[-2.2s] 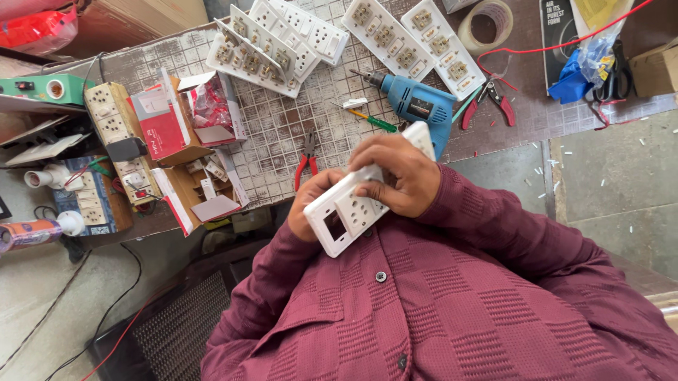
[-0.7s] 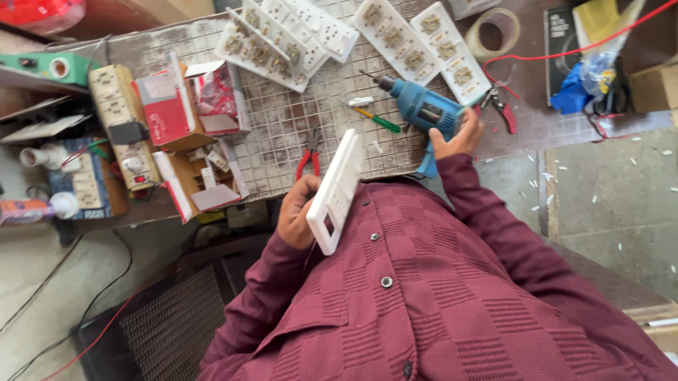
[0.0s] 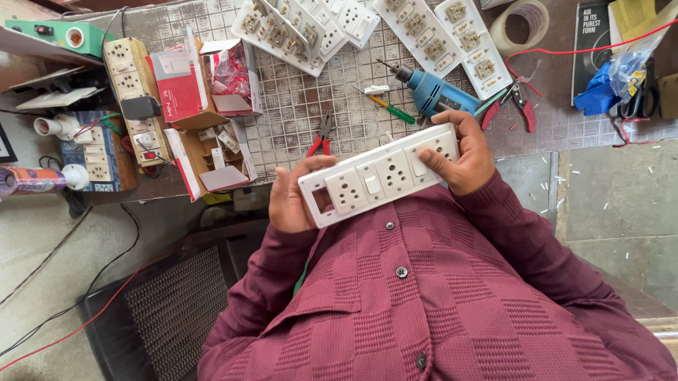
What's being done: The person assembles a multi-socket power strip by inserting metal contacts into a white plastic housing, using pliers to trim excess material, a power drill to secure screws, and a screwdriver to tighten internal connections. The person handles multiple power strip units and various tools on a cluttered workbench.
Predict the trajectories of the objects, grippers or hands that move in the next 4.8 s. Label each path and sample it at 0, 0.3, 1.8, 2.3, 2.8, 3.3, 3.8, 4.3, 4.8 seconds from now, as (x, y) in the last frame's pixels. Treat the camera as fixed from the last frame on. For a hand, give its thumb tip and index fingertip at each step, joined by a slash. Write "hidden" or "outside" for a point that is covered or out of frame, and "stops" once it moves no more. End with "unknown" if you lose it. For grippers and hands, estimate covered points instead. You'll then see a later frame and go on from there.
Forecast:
white socket plate being assembled: (379, 175) (385, 173) (381, 144) (349, 135) (263, 140) (322, 126) (325, 109) (323, 109) (318, 94)
green and yellow screwdriver: (389, 107) (389, 107) (389, 107) (389, 107) (389, 107) (391, 112) (401, 137) (388, 139) (396, 142)
left hand: (288, 170)/(328, 163) (336, 182)/(338, 165) (350, 171)/(325, 133) (311, 146)/(303, 132) (254, 149)/(244, 144) (310, 122)/(305, 112) (321, 119)/(311, 103) (321, 119)/(311, 105) (322, 120)/(309, 110)
right hand: (421, 154)/(436, 120) (426, 155)/(442, 121) (438, 143)/(453, 114) (401, 163)/(418, 133) (472, 124)/(474, 115) (402, 124)/(398, 112) (424, 146)/(423, 126) (410, 147)/(408, 127) (400, 149)/(412, 128)

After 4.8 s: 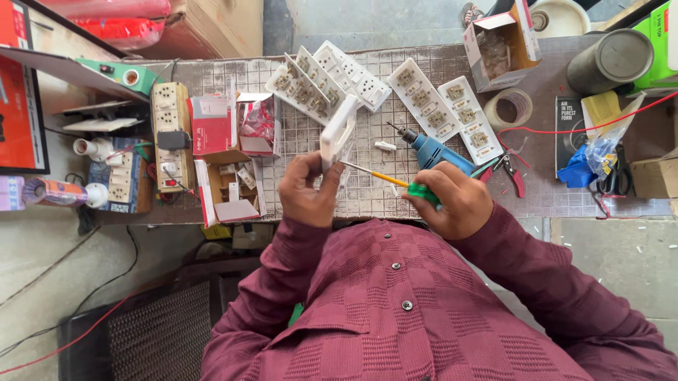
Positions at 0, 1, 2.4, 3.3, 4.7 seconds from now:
white socket plate being assembled: (338, 143) (347, 145) (378, 192) (306, 169) (323, 180)
green and yellow screwdriver: (406, 185) (402, 197) (416, 166) (428, 156) (403, 182)
small white switch module: (386, 146) (386, 146) (386, 146) (386, 146) (346, 171)
left hand: (339, 165)/(328, 155) (343, 169)/(336, 159) (351, 171)/(354, 165) (267, 151)/(262, 136) (302, 183)/(304, 169)
right hand: (406, 196)/(417, 179) (395, 207)/(388, 191) (394, 181)/(393, 148) (427, 161)/(424, 146) (334, 183)/(342, 164)

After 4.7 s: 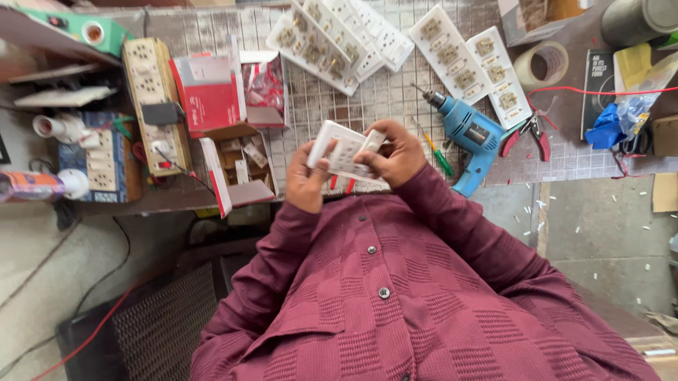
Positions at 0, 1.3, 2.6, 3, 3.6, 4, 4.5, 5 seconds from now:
white socket plate being assembled: (345, 155) (346, 135) (325, 194) (325, 196) (326, 200) (341, 178) (292, 193) (323, 200)
small white switch module: (372, 143) (349, 78) (352, 147) (353, 151) (355, 153) (338, 147) (315, 139) (358, 151)
left hand: (323, 159)/(322, 142) (333, 74)/(335, 65) (346, 136)/(340, 111) (348, 140)/(341, 114) (356, 143)/(346, 114) (355, 194)/(351, 151) (289, 165)/(298, 131) (327, 166)/(352, 142)
right hand: (360, 158)/(367, 135) (370, 82)/(381, 56) (401, 155)/(393, 149) (388, 158)/(384, 153) (371, 163)/(381, 147) (399, 126)/(398, 120) (360, 147)/(360, 142) (396, 131)/(401, 126)

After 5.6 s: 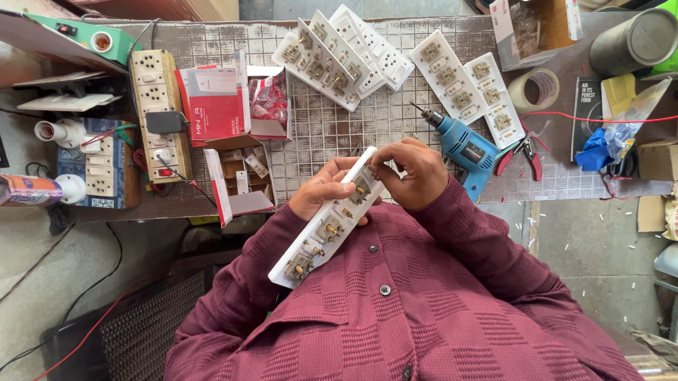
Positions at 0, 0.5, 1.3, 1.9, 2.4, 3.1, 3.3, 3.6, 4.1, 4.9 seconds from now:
white socket plate being assembled: (328, 217) (329, 217) (328, 218) (328, 218) (320, 214) (266, 215) (256, 221) (256, 217) (291, 216) (348, 202)
small white switch module: (371, 174) (370, 175) (370, 176) (371, 175) (357, 167) (282, 156) (269, 160) (268, 158) hidden hidden
left hand: (348, 185)/(363, 163) (348, 185)/(361, 165) (351, 186)/(363, 167) (348, 181)/(364, 162) (323, 171)/(350, 151) (248, 178)/(284, 153) (235, 180)/(276, 159) (233, 181)/(258, 149) (304, 198)/(301, 153) (387, 229)/(414, 173)
right hand: (376, 168)/(377, 164) (397, 166)/(371, 163) (400, 156)/(373, 160) (406, 157)/(373, 158) (404, 163)/(394, 159) (344, 182)/(337, 155) (393, 135)/(387, 132) (409, 133)/(410, 133) (467, 127)/(466, 122) (416, 195)/(414, 187)

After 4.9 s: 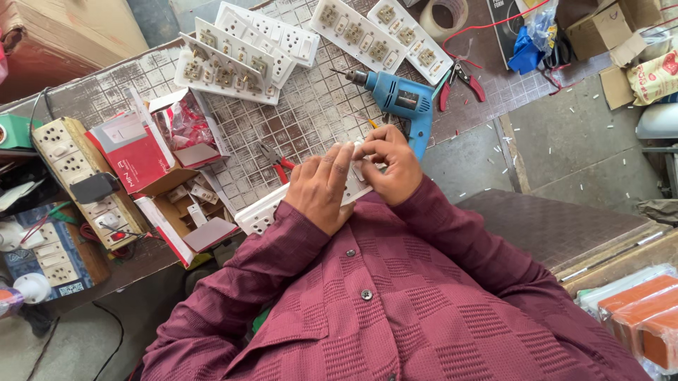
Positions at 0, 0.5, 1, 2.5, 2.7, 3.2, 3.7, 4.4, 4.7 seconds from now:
white socket plate being assembled: (297, 195) (298, 199) (267, 189) (276, 197) (296, 211) (468, 293) outside outside outside
left hand: (347, 205)/(346, 142) (344, 208)/(339, 158) (289, 190)/(257, 155) (299, 190)/(283, 150) (313, 207)/(303, 170) (472, 305)/(483, 272) outside outside outside
right hand: (361, 162)/(356, 156) (340, 164)/(343, 156) (400, 143)/(422, 120) (383, 190)/(388, 180) (390, 229)/(393, 217) (482, 327)/(484, 311) outside outside outside

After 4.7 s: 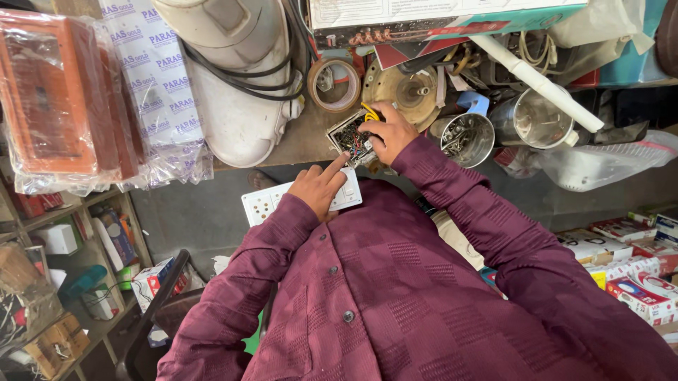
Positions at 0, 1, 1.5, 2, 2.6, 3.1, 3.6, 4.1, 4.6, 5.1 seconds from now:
right hand: (369, 140)/(361, 128) (363, 137)/(358, 133) (354, 157)/(354, 142) (358, 137)/(353, 130) (356, 140)/(353, 134) (364, 140)/(345, 136) (371, 138)/(351, 138) (371, 139)/(358, 144) (362, 143)/(349, 140) (350, 136)/(352, 135)

